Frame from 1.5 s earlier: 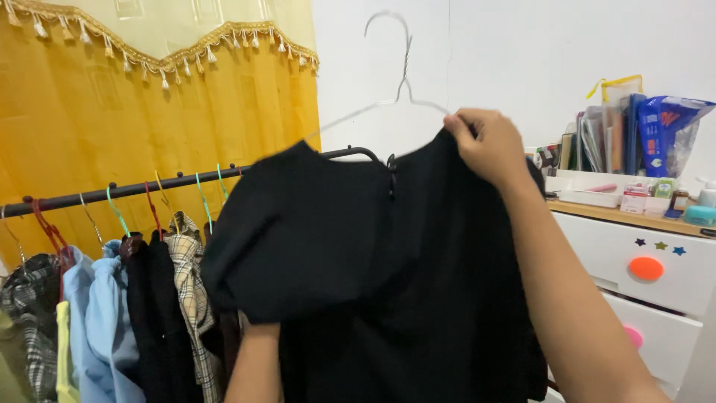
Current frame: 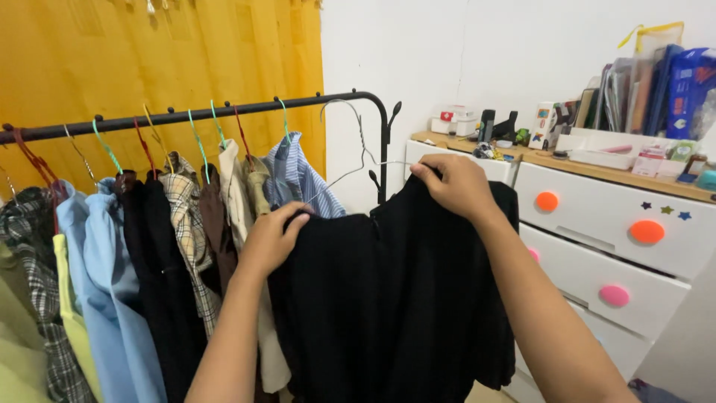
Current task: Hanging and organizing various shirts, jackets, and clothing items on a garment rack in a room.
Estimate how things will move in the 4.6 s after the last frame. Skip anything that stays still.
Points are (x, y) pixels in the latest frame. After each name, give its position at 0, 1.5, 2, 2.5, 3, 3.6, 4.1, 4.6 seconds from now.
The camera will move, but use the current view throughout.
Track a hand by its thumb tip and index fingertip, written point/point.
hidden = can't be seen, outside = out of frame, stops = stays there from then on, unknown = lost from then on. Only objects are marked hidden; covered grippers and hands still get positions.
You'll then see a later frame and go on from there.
black blouse on wire hanger: (386, 297) (374, 250) (365, 261) (367, 255) (355, 255) (387, 256) (351, 237) (338, 249)
blue striped shirt on hanger: (300, 185) (300, 185) (243, 173) (255, 178) (267, 194) (284, 217) (299, 248) (308, 263)
left hand: (301, 215)/(292, 192) (321, 166)/(314, 171) (301, 204)/(277, 206) (299, 206)/(284, 211) (292, 243)/(270, 235) (290, 252)/(280, 241) (274, 201)/(264, 186) (285, 199)/(278, 202)
right hand: (413, 169)/(420, 172) (388, 141)/(400, 151) (396, 160)/(405, 163) (390, 146)/(400, 154) (378, 147)/(389, 154) (416, 151)/(426, 152) (355, 144)/(364, 154) (320, 166)/(326, 176)

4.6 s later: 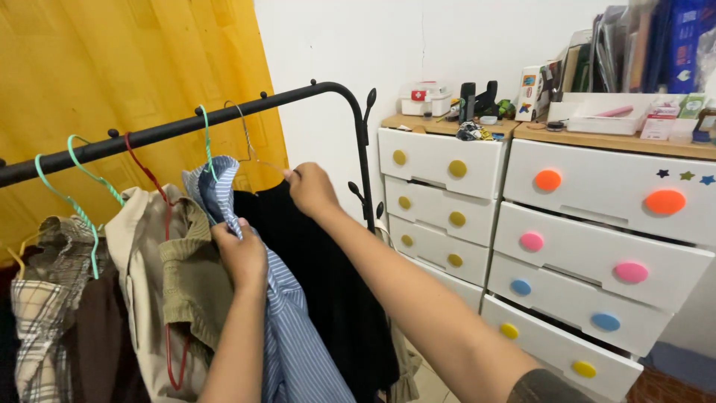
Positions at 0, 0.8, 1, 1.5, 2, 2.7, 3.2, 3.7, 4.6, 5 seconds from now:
blue striped shirt on hanger: (285, 313) (290, 286) stops
left hand: (242, 219)/(233, 223) (305, 291)/(275, 268) (329, 339)/(300, 314) (368, 402)/(346, 377) outside outside outside outside outside outside
right hand: (288, 169)/(297, 181) (337, 287)/(341, 263) (357, 339)/(360, 312) (406, 395)/(409, 354) outside outside outside outside outside outside

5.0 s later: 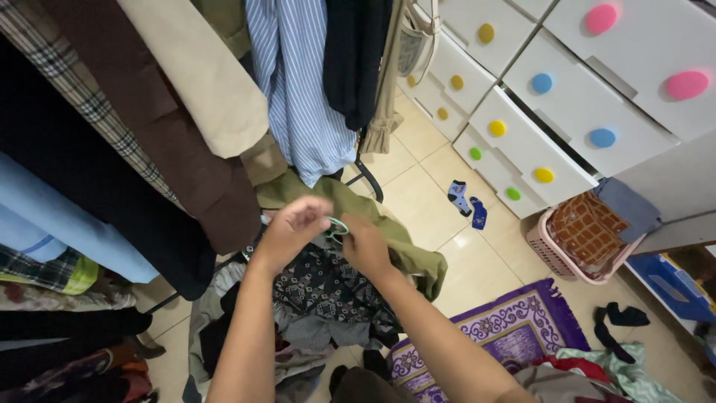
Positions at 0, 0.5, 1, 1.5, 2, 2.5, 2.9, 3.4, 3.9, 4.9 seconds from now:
olive jacket with white stripe on hanger: (375, 224) (416, 233) (525, 75) outside (286, 3) outside outside (277, 171) (231, 224) (315, 235)
multicolor plaid shirt on green hanger: hidden (358, 259) hidden hidden hidden hidden hidden (335, 252) (347, 241) (346, 268)
left hand: (331, 225)/(331, 215) (345, 206)/(339, 177) (389, 35)/outside outside outside unknown
right hand: (346, 231)/(341, 223) (355, 188)/(350, 177) outside (396, 60)/(430, 18) outside unknown

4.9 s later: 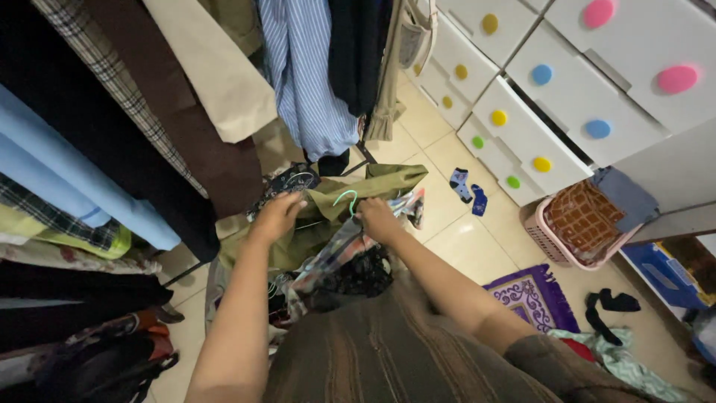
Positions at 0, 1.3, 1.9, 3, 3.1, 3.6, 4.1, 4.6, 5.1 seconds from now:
olive jacket with white stripe on hanger: (313, 218) (290, 148) outside outside outside outside outside outside outside
multicolor plaid shirt on green hanger: (341, 249) (374, 151) stops
left hand: (304, 204)/(302, 195) outside outside outside outside outside outside outside outside
right hand: (359, 216)/(360, 210) (395, 2)/outside outside outside outside outside outside outside outside

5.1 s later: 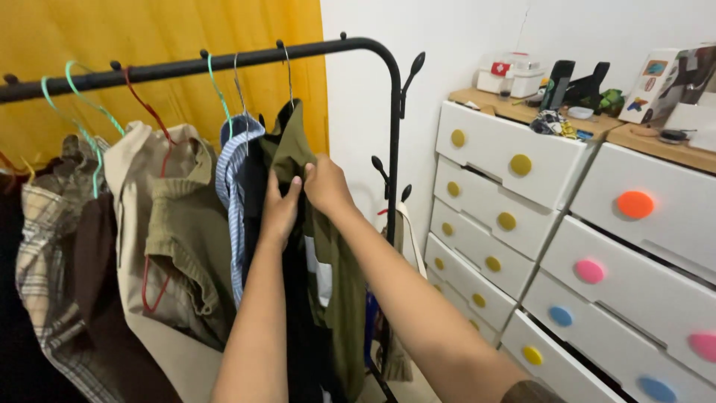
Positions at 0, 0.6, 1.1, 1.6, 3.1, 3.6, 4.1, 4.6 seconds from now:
olive jacket with white stripe on hanger: (327, 263) (374, 221) stops
left hand: (298, 177)/(283, 161) (307, 295)/(295, 260) outside outside outside outside outside outside
right hand: (310, 165)/(315, 164) (360, 314)/(388, 264) outside outside outside outside outside outside

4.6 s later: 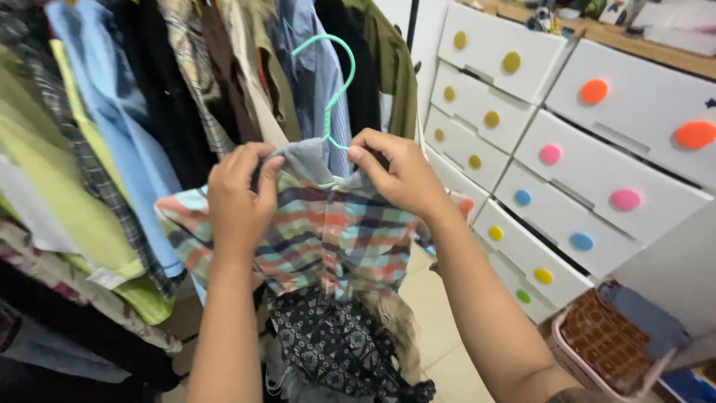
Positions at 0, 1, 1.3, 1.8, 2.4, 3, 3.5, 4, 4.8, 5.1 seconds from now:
multicolor plaid shirt on green hanger: (324, 235) (1, 303) outside outside outside outside outside outside outside outside
left hand: (280, 160)/(271, 159) outside outside outside outside outside outside outside outside outside
right hand: (353, 152)/(357, 155) (18, 173)/(18, 190) outside outside outside outside outside outside outside outside

